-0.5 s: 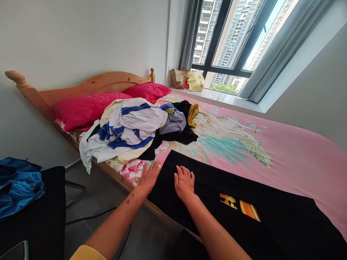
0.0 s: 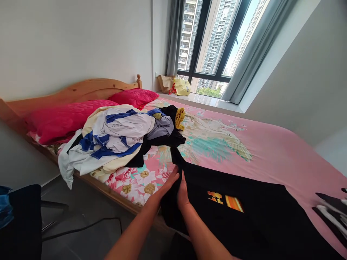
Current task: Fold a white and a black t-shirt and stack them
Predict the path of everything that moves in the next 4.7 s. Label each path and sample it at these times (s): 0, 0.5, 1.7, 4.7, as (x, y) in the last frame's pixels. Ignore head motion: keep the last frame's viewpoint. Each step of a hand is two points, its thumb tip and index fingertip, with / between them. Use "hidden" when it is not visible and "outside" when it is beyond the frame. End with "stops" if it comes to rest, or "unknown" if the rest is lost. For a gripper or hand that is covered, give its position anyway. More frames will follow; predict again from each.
black t-shirt with orange logo: (236, 213) (254, 223) (256, 224) (297, 217)
left hand: (179, 173)/(180, 167) (200, 197)/(196, 179) outside/(208, 254) (334, 237)/(312, 214)
right hand: (182, 176)/(179, 167) (200, 181)/(192, 172) (177, 185)/(184, 172) outside/(325, 227)

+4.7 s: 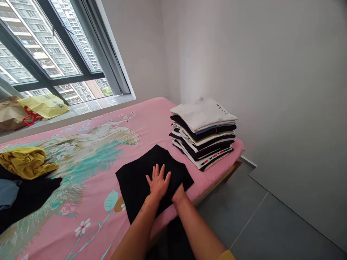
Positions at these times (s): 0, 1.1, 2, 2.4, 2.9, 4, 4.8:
black t-shirt with orange logo: (152, 181) (150, 186) (150, 186) (152, 193) (146, 193) (119, 218) (124, 219)
left hand: (169, 173)/(164, 165) (155, 202)/(152, 187) (156, 210)/(150, 191) (138, 226)/(126, 211) (121, 225)/(125, 215) outside (88, 246)/(76, 237)
right hand: (169, 174)/(164, 171) (154, 183)/(151, 177) (118, 198)/(114, 191) (126, 181)/(121, 175) (124, 170)/(122, 167) (169, 210)/(155, 209) (141, 196)/(144, 182)

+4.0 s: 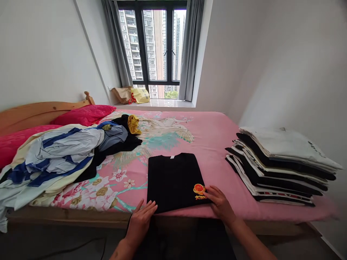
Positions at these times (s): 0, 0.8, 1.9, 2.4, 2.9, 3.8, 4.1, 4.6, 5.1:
left hand: (148, 212)/(158, 205) (155, 183)/(150, 174) (151, 159)/(154, 161) (154, 157)/(155, 160) (152, 155)/(154, 159) (154, 153)/(149, 160) (153, 153)/(149, 160) (153, 154)/(150, 161) (154, 155)/(152, 160)
right hand: (214, 202)/(202, 192) (192, 178)/(195, 169) (195, 155)/(194, 157) (192, 153)/(195, 157) (194, 153)/(196, 157) (193, 154)/(194, 156) stops

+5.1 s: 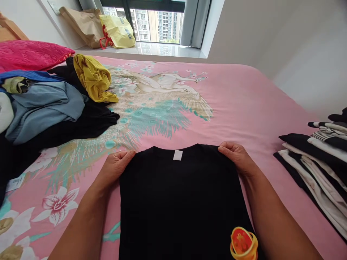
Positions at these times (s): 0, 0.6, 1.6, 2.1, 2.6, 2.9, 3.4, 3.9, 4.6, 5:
black t-shirt with orange logo: (180, 204) (181, 206) (180, 205) (185, 212) (186, 241) (186, 241) (190, 244) (191, 246) outside outside
left hand: (135, 153)/(131, 164) (135, 163)/(137, 158) (135, 164)/(132, 160) (134, 161)/(133, 156) (120, 181)/(123, 166) outside/(148, 230) outside unknown
right hand: (219, 149)/(222, 153) (228, 159)/(225, 153) (222, 153)/(230, 165) unknown

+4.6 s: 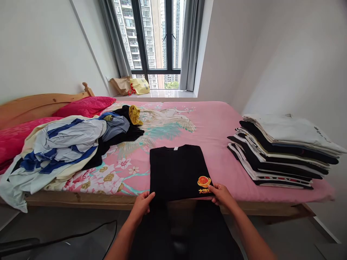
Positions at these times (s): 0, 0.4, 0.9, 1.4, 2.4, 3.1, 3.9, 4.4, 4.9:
black t-shirt with orange logo: (178, 171) (178, 171) (179, 173) (179, 173) (177, 164) (176, 161) (176, 165) (177, 164) (177, 168)
left hand: (156, 190)/(151, 196) (156, 191)/(151, 198) (153, 184)/(150, 192) (150, 155)/(151, 160) (155, 151)/(154, 152) (151, 152)/(149, 153) unknown
right hand: (206, 185)/(209, 189) (207, 185)/(210, 189) (207, 185)/(208, 190) (199, 155)/(199, 159) (197, 147)/(196, 148) (201, 149)/(203, 152) (199, 146)/(200, 150) (198, 148)/(201, 149) (197, 145)/(199, 144)

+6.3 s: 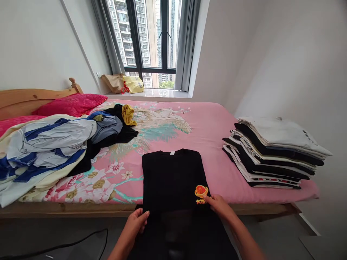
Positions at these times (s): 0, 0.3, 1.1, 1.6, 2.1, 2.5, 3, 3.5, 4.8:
left hand: (151, 210)/(144, 217) (145, 193)/(147, 189) (148, 161)/(146, 157) (146, 155)/(147, 154) (160, 161)/(158, 154) (148, 166)/(145, 160) (146, 184)/(143, 175) (156, 181)/(156, 174) (172, 179)/(170, 166)
right hand: (203, 195)/(208, 205) (205, 179)/(204, 177) (197, 153)/(196, 150) (195, 151)/(195, 151) (187, 156)/(189, 151) (202, 160)/(204, 155) (206, 162)/(204, 162) (200, 153)/(201, 158) (193, 170)/(197, 162)

